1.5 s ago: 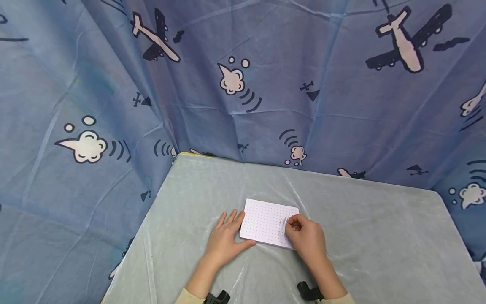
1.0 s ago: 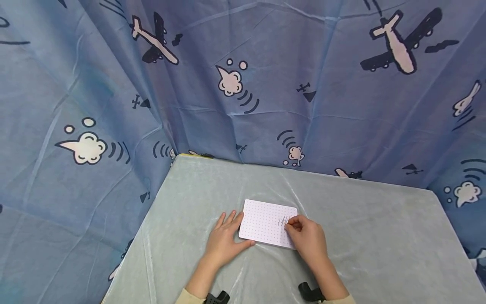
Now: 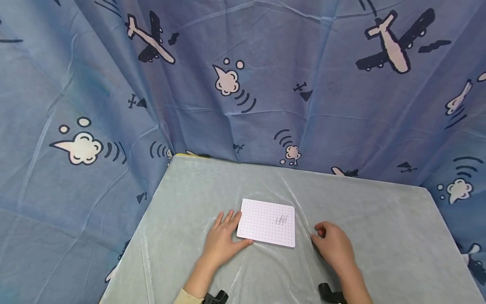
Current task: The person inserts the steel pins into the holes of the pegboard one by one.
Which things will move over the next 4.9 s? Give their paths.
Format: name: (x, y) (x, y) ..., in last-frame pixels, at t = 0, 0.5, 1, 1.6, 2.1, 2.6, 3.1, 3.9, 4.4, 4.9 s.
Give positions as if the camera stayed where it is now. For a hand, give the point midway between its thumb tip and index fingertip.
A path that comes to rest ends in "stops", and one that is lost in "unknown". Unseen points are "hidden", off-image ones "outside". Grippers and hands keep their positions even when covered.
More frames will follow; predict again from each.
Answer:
steel pin: hidden hidden (314, 235) (307, 226) (289, 220) (286, 220) (285, 222) hidden hidden hidden
right hand: (321, 232) (325, 235) (326, 239) (317, 229) (300, 222) (296, 224) (297, 226) (303, 224) (321, 234) (323, 238)

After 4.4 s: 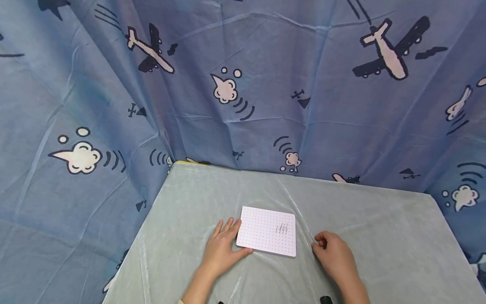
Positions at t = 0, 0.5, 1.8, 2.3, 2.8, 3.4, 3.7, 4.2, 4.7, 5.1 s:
steel pin: hidden hidden (315, 236) (295, 231) (281, 228) (277, 230) stops
right hand: (322, 242) (324, 247) (324, 238) (304, 232) (291, 231) (287, 231) (286, 231) (291, 232) (322, 236) (324, 243)

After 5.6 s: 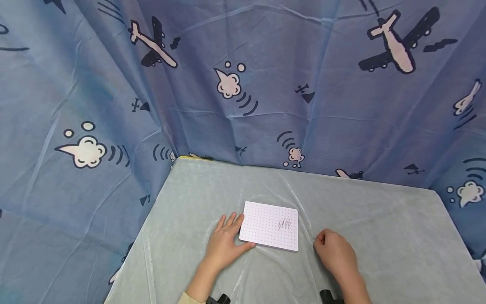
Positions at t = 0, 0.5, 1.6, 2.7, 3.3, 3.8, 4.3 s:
steel pin: hidden (318, 236) (287, 224) (282, 226) (284, 226) hidden hidden
right hand: (327, 242) (328, 236) (297, 227) (292, 228) (294, 229) (321, 237) (326, 244)

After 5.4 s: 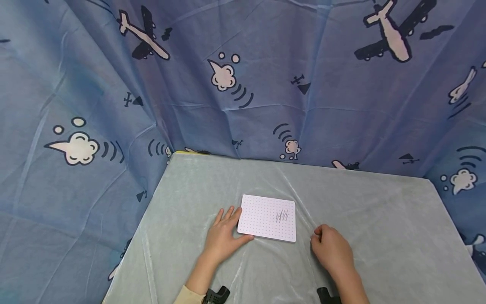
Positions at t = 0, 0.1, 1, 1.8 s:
steel pin: hidden hidden (306, 220) (287, 217)
right hand: (323, 235) (323, 236) (314, 221) (297, 220)

